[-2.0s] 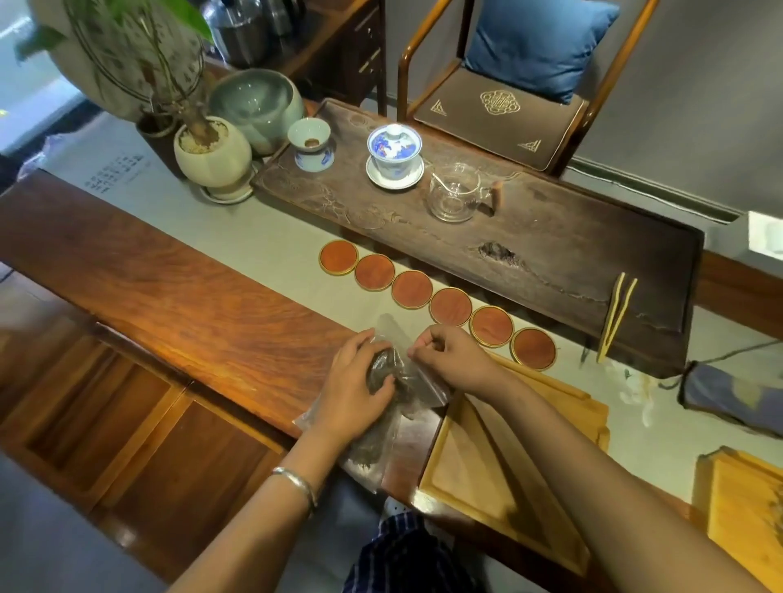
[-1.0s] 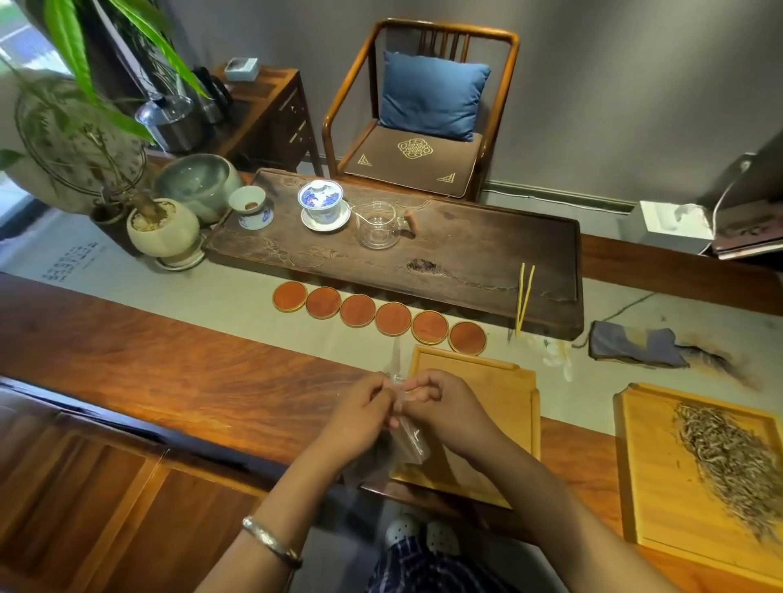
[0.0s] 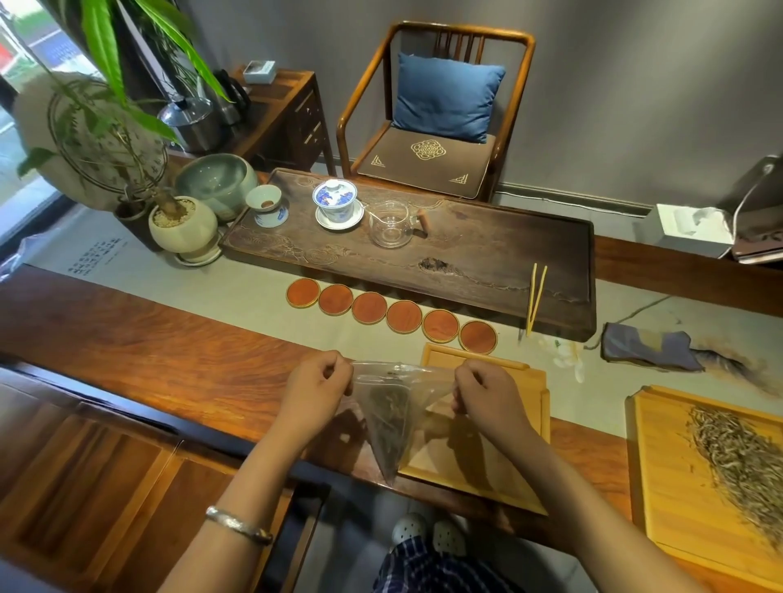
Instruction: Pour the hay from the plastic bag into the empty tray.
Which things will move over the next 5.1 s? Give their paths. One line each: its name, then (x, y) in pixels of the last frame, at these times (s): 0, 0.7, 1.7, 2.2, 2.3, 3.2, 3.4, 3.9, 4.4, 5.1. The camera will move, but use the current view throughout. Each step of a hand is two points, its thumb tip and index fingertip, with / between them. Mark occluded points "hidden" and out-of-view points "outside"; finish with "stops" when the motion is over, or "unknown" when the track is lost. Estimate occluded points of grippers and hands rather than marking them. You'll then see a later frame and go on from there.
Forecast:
clear plastic bag: (391, 410) (413, 399) (472, 399) (484, 456) (484, 463) (479, 476) (482, 470) (487, 443) (483, 427) (488, 414)
dark dried hay strands: (388, 422) (401, 415) (463, 448) (460, 504) (461, 511) (467, 494) (470, 484) (472, 441) (472, 417) (473, 410)
left hand: (346, 365)/(350, 387) (405, 455)/(407, 352) (491, 439)/(465, 387) (465, 520)/(466, 457) (469, 517)/(464, 466) (475, 486)/(461, 459) (477, 473)/(467, 448) (460, 436)/(459, 416) (439, 418)/(444, 394) (429, 396)/(438, 393)
right hand: (460, 368)/(454, 394) (456, 367)/(446, 392) (457, 473)/(470, 422) (477, 520)/(471, 484) (472, 518)/(469, 485) (509, 486)/(484, 512) (512, 480)/(501, 537) (529, 472)/(521, 490) (546, 438)/(532, 465) (551, 429)/(546, 430)

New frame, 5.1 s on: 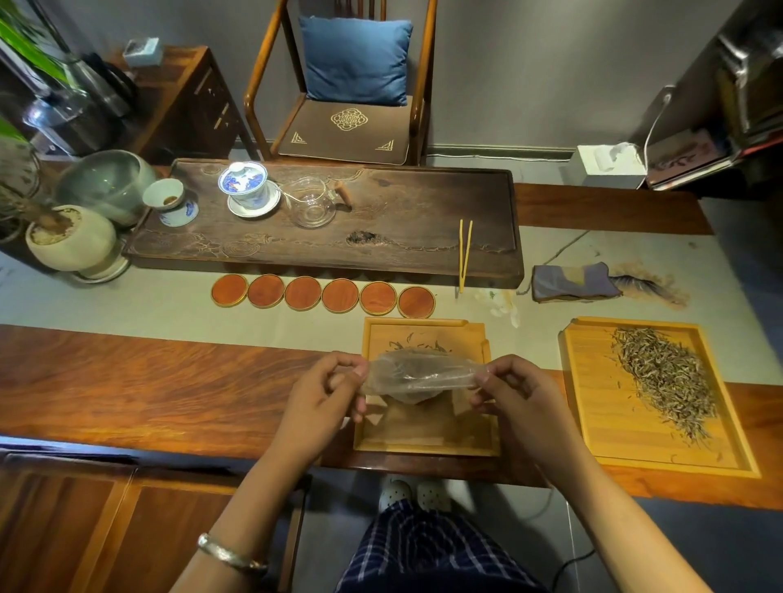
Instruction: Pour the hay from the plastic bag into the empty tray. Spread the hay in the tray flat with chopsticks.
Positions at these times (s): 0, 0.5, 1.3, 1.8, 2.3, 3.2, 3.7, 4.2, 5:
clear plastic bag: (420, 377) (421, 371) (431, 341) (345, 308) (245, 355) (208, 363) (205, 369) (214, 370) (214, 370)
bamboo chopstick tongs: (465, 254) (465, 254) (465, 254) (465, 254) (465, 254) (465, 254) (465, 254) (463, 247) (463, 291)
left hand: (360, 371)/(369, 366) (357, 343)/(372, 333) (360, 305)/(380, 300) (272, 305)/(281, 287) (194, 401)/(193, 387) (219, 394)/(218, 381) (231, 401)/(220, 383) (324, 347)/(328, 333) (358, 368)/(361, 358)
right hand: (479, 378)/(475, 380) (486, 354)/(481, 358) (507, 322)/(501, 336) (407, 313)/(414, 311) (288, 410)/(281, 420) (205, 362)/(191, 345) (234, 350)/(224, 319) (454, 255)/(463, 251) (456, 296)/(461, 293)

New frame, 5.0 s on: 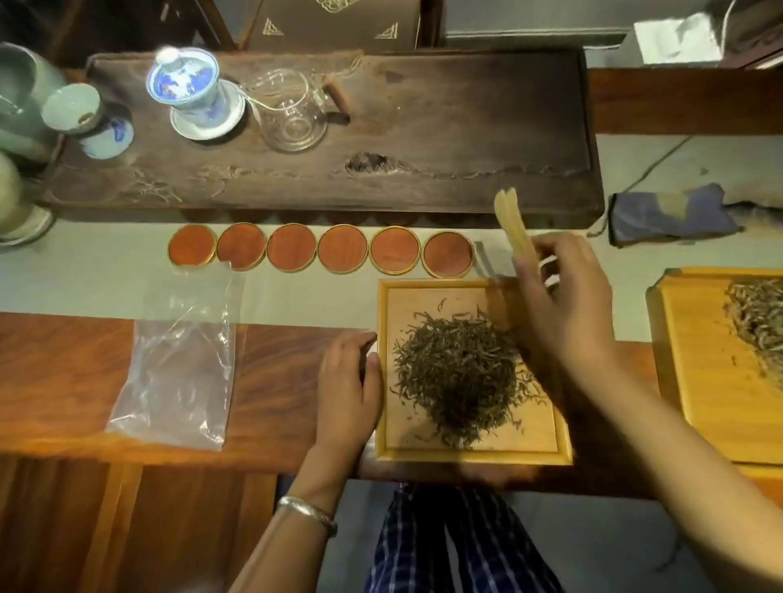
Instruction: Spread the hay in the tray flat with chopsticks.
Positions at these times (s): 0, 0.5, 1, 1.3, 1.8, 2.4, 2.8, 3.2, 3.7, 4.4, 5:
dark dried hay strands: (460, 374) (460, 374) (460, 374) (461, 377) (463, 381) (463, 381) (464, 382) (464, 379) (460, 379) (446, 371) (442, 366)
bamboo chopstick tongs: (519, 238) (471, 396) (459, 410) (453, 402) (488, 486) (519, 460) (518, 449) (422, 404) (439, 414) (467, 351) (468, 347)
left hand: (374, 353)/(376, 336) (377, 398)/(375, 381) (379, 398)/(376, 380) (381, 399)/(377, 383) (381, 401)/(378, 383) (380, 398)/(376, 382) (378, 397)/(376, 381) (381, 400)/(378, 390) (380, 402)/(379, 393) (381, 402)/(379, 386) (381, 402)/(380, 382)
right hand: (519, 252)/(524, 246) (489, 428)/(489, 415) (475, 446)/(476, 434) (469, 437)/(470, 426) (508, 518)/(500, 497) (527, 484)/(525, 478) (525, 473)/(524, 464) (440, 430)/(437, 428) (448, 440)/(449, 434) (473, 376)/(477, 371) (471, 371)/(476, 367)

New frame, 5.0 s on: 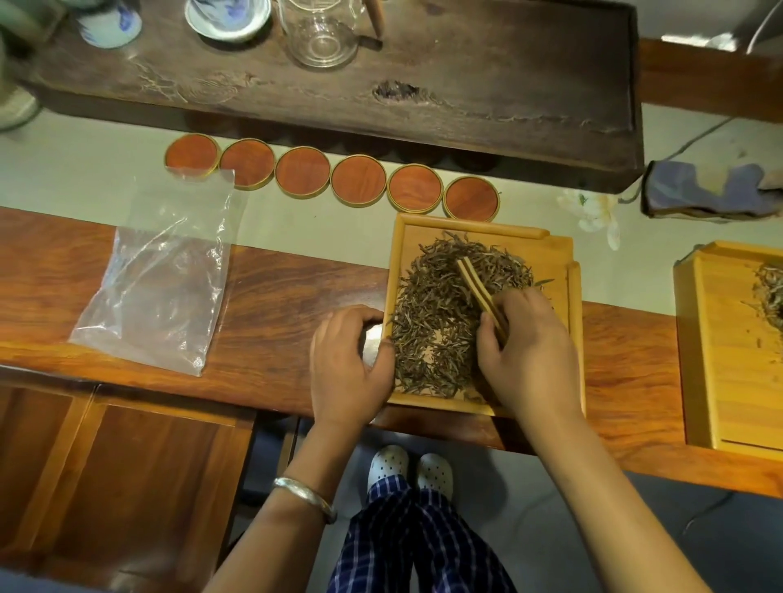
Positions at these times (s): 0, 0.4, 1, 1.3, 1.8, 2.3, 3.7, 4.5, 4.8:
dark dried hay strands: (455, 312) (453, 311) (453, 308) (473, 312) (474, 316) (475, 315) (479, 317) (475, 313) (475, 312)
bamboo chopstick tongs: (483, 297) (471, 283) (453, 279) (438, 366) (437, 398) (513, 404) (526, 421) (527, 370) (515, 383)
right hand: (490, 314)/(495, 311) (476, 298)/(484, 297) (461, 289)/(466, 287) (446, 383)/(448, 380) (449, 418)/(454, 418) (511, 423)/(517, 415) (522, 443)/(528, 436) (528, 389)/(534, 377) (516, 404)/(520, 393)

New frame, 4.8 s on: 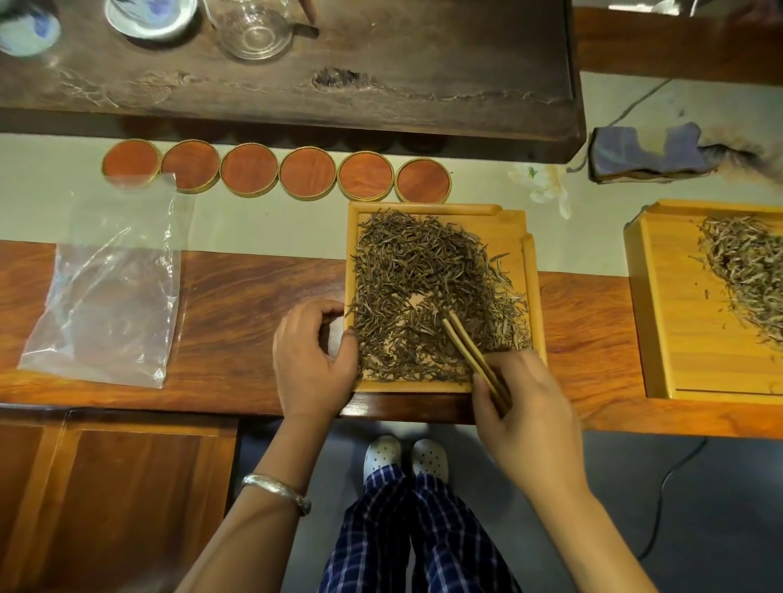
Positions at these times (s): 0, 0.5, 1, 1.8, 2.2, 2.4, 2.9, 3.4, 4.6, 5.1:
bamboo chopstick tongs: (477, 358) (428, 279) (479, 275) (437, 301) (440, 276) (402, 256) (437, 247) (445, 245) (452, 301) (467, 254)
right hand: (479, 378)/(482, 368) (436, 293)/(439, 287) (483, 291)/(488, 285) (445, 314)/(450, 311) (449, 292)/(453, 283) (414, 267)/(419, 260) (442, 261)/(451, 259) (450, 262)/(457, 258) (457, 315)/(461, 307) (474, 265)/(482, 263)

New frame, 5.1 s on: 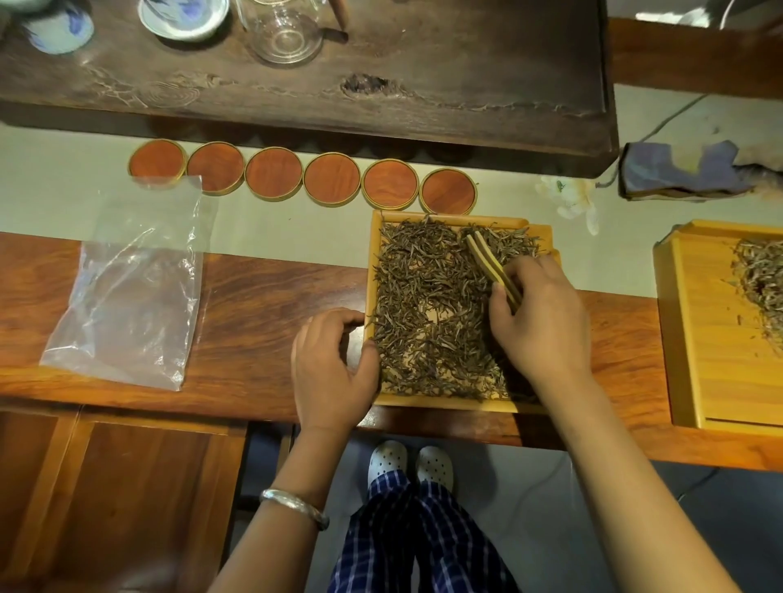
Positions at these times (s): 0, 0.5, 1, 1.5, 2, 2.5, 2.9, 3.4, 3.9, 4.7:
bamboo chopstick tongs: (493, 269) (473, 306) (440, 341) (402, 345) (514, 343) (542, 344) (550, 353) (560, 352) (570, 354) (539, 297)
right hand: (500, 281)/(508, 279) (481, 322)/(485, 316) (452, 358)/(453, 355) (420, 370)/(418, 364) (518, 365)/(522, 355) (547, 365)/(551, 356) (555, 376)/(562, 366) (564, 372)/(569, 361) (573, 375)/(580, 368) (543, 311)/(550, 304)

